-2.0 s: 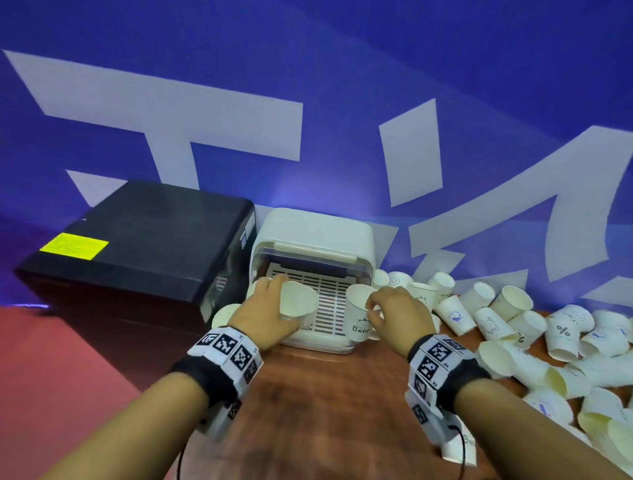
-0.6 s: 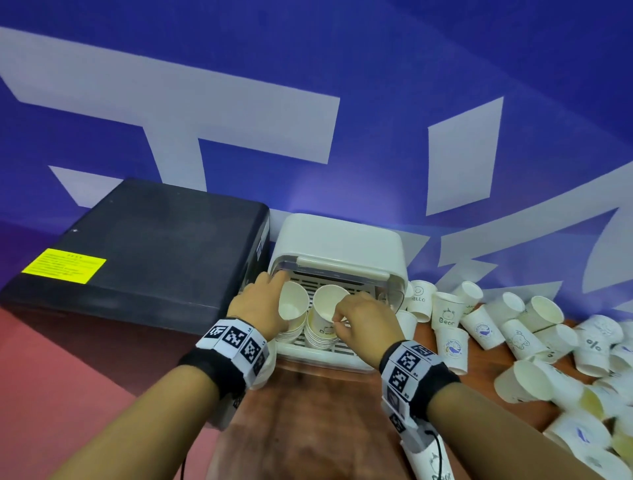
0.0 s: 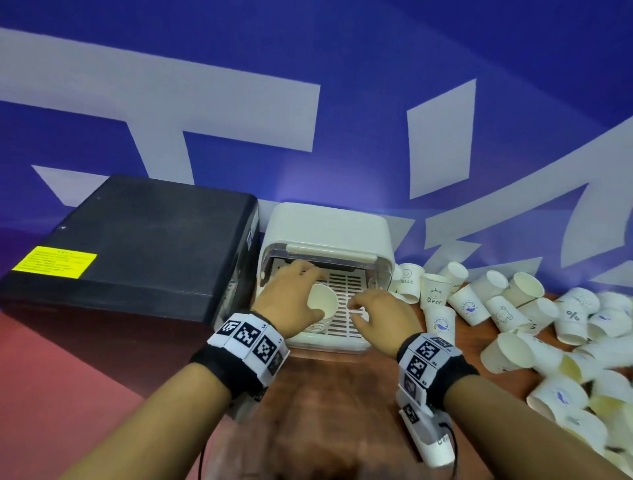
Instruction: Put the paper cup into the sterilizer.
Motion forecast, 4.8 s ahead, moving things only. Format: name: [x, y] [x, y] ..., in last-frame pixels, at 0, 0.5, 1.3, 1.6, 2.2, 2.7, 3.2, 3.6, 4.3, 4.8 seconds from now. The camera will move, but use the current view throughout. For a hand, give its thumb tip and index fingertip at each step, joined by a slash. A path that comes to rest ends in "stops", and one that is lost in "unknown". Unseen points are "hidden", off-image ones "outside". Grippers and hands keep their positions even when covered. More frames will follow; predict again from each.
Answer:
white paper cup: [433, 445] [433, 445] [462, 429] [471, 408] [474, 374] [461, 349] [350, 323] [293, 298] [283, 285] [288, 290]
white paper cup: [505, 353] [505, 353] [511, 351] [508, 351] [510, 348] [490, 336] [406, 319] [364, 313] [329, 294] [319, 300]
left hand: [324, 310]/[327, 271] [397, 373]/[405, 341] [475, 421]/[435, 385] [484, 407]/[451, 372] [484, 393]/[462, 355] [472, 373]/[451, 320] [363, 347]/[343, 295] [296, 326]/[290, 271] [289, 304]/[278, 261] [297, 297]/[291, 266]
right hand: [350, 311]/[345, 301] [452, 355]/[444, 353] [521, 358]/[518, 329] [518, 358]/[516, 322] [523, 358]/[517, 322] [502, 349]/[500, 309] [408, 330]/[414, 292] [359, 325]/[369, 288] [321, 306]/[328, 265] [331, 308]/[337, 268]

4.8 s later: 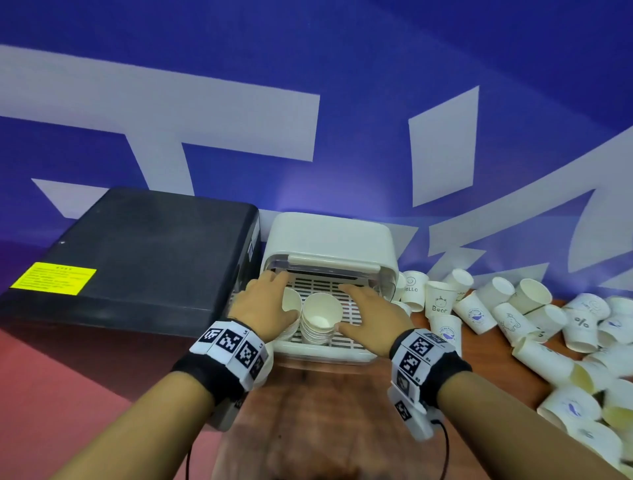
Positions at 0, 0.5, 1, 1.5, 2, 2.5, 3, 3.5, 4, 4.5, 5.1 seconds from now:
paper cup with blue logo: outside outside outside outside outside [432, 451] [359, 360] [327, 342] [292, 291] [283, 286] [291, 304]
paper cup with Beer print: outside outside outside outside outside [494, 475] [421, 377] [392, 349] [355, 309] [324, 294] [320, 305]
left hand: [299, 310]/[293, 278] [361, 363]/[364, 351] [493, 456]/[487, 446] outside outside [443, 458]/[435, 449] [360, 360]/[360, 352] [322, 338]/[331, 330] [294, 295]/[300, 290] [285, 286]/[290, 285] [287, 306]/[293, 300]
right hand: [335, 321]/[340, 280] [417, 391]/[417, 353] outside/[572, 454] outside outside [532, 477]/[528, 479] [450, 373]/[444, 371] [411, 336]/[401, 333] [369, 306]/[363, 305] [328, 298]/[323, 296] [325, 313]/[320, 306]

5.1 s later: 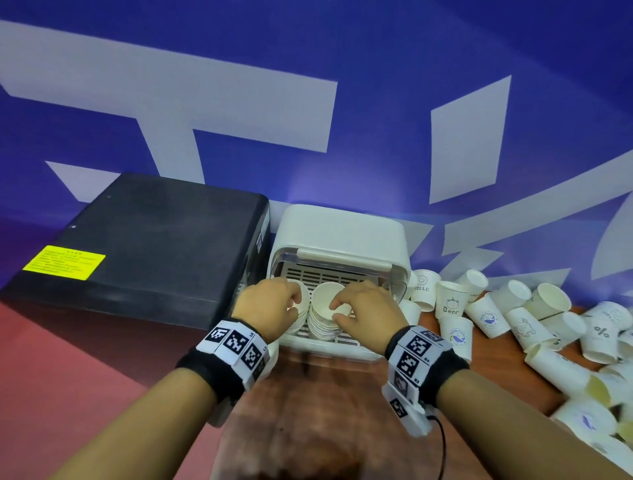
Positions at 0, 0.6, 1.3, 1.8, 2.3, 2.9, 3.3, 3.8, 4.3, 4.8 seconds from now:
paper cup with blue logo: [299, 299] [286, 298] [286, 298] [286, 298] [286, 298] [286, 298] [286, 298] hidden hidden hidden
white paper cup: hidden hidden hidden hidden hidden [441, 331] [400, 328] [301, 299] [287, 287] [295, 294]
paper cup with blue logo: [457, 336] [457, 336] [457, 336] [457, 336] [456, 339] [470, 335] [439, 340] [362, 312] [338, 295] [335, 297]
left hand: [295, 301]/[301, 295] [332, 309]/[338, 305] [453, 325]/[449, 314] [441, 310]/[435, 299] [421, 312]/[419, 303] [447, 316]/[448, 311] [404, 313]/[409, 308] [302, 297]/[309, 288] [289, 294]/[294, 287] [297, 303]/[302, 292]
right hand: [333, 310]/[329, 303] [376, 331]/[371, 334] [494, 326]/[487, 326] [481, 320]/[476, 315] [473, 323]/[468, 322] [493, 324]/[485, 324] [463, 327]/[455, 325] [382, 309]/[380, 309] [350, 304]/[348, 302] [346, 306]/[342, 305]

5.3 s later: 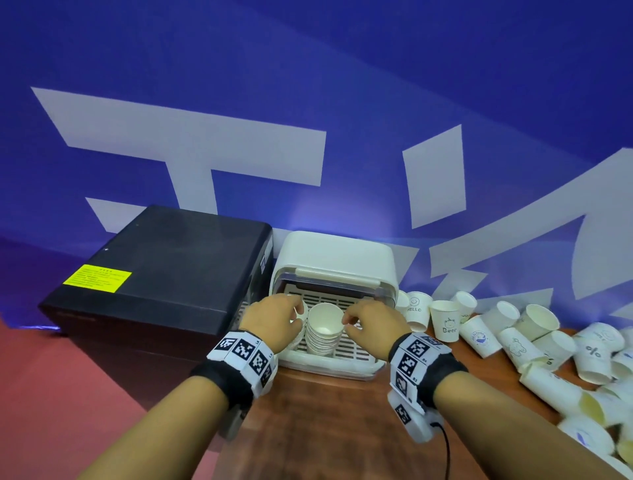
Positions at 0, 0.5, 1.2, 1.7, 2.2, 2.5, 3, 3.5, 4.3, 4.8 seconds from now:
paper cup with HELLO smiley: [417, 310] [417, 310] [417, 310] [424, 310] [431, 311] [442, 320] [412, 330] [333, 317] [292, 295] [293, 308]
paper cup with Beer print: [446, 320] [446, 320] [446, 320] [449, 317] [460, 318] [473, 317] [446, 330] [374, 328] [327, 304] [324, 316]
left hand: [301, 313]/[305, 306] [385, 332]/[387, 326] [447, 312]/[446, 298] [434, 309]/[430, 296] [429, 302]/[430, 300] [439, 310]/[438, 305] [410, 317]/[410, 310] [331, 308]/[334, 301] [291, 296]/[296, 293] [292, 315]/[295, 297]
right hand: [346, 321]/[342, 321] [418, 345]/[417, 350] [478, 318]/[469, 312] [457, 317]/[445, 307] [468, 313]/[461, 311] [482, 311]/[472, 309] [455, 315]/[447, 314] [386, 316]/[380, 314] [333, 309]/[333, 307] [331, 316]/[328, 306]

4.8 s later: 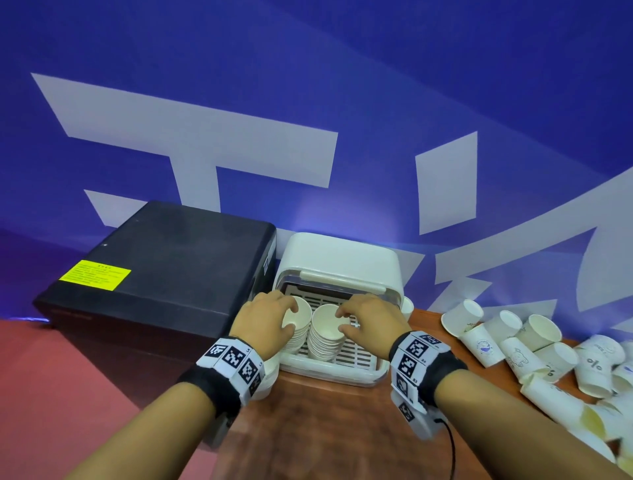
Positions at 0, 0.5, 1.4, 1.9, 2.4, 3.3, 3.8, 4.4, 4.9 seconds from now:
paper cup with HELLO smiley: [298, 313] [297, 313] [320, 305] [329, 297] hidden hidden hidden hidden hidden
paper cup with Beer print: [329, 322] [330, 323] [350, 312] [363, 306] hidden hidden hidden hidden hidden
stack of nested paper cups: [296, 329] [295, 325] [316, 317] [325, 301] [307, 293] stops
stack of nested paper cups: [326, 335] [326, 335] [346, 322] [359, 314] [367, 307] stops
left hand: [297, 320]/[300, 302] [294, 332]/[283, 300] [318, 325]/[309, 292] [336, 307]/[313, 287] [320, 295]/[302, 284] [397, 385]/[393, 358] outside/[520, 455] outside/[571, 479] outside/[547, 452]
right hand: [337, 323]/[333, 312] [346, 351]/[352, 321] [336, 338]/[353, 309] [345, 323]/[367, 306] [362, 309]/[377, 297] [433, 404]/[434, 393] outside/[570, 461] outside/[586, 478] outside/[583, 455]

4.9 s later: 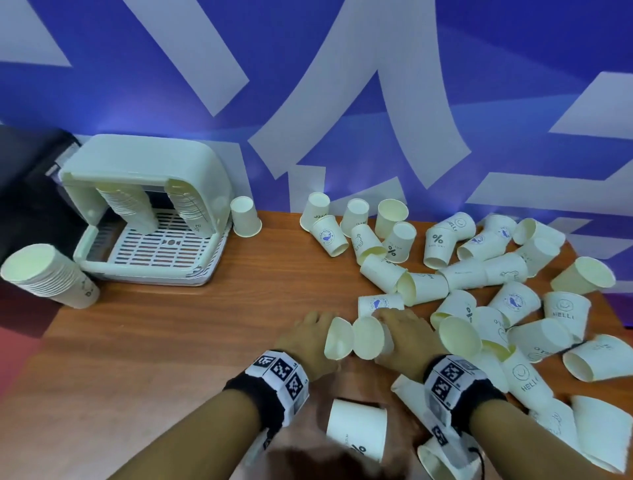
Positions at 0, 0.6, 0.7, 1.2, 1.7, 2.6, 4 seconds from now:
white paper cup: [338, 339] [204, 271] [169, 257] [80, 221] [91, 224] [102, 239] [101, 242]
paper cup with black print: [371, 337] [267, 282] [233, 274] [142, 238] [128, 231] [140, 248] [140, 249]
plain white paper cup: [245, 217] [245, 217] [245, 217] [245, 217] [245, 217] [245, 217] [240, 201]
left hand: [341, 364]/[336, 316] [212, 290]/[208, 248] [177, 276]/[176, 231] [89, 238]/[92, 194] [94, 242]/[91, 207] [99, 253]/[104, 216] [251, 214]/[253, 195]
right hand: [370, 352]/[371, 314] [253, 285]/[276, 249] [214, 277]/[244, 244] [124, 256]/[148, 214] [106, 246]/[138, 213] [119, 260]/[156, 227] [315, 202]/[322, 182]

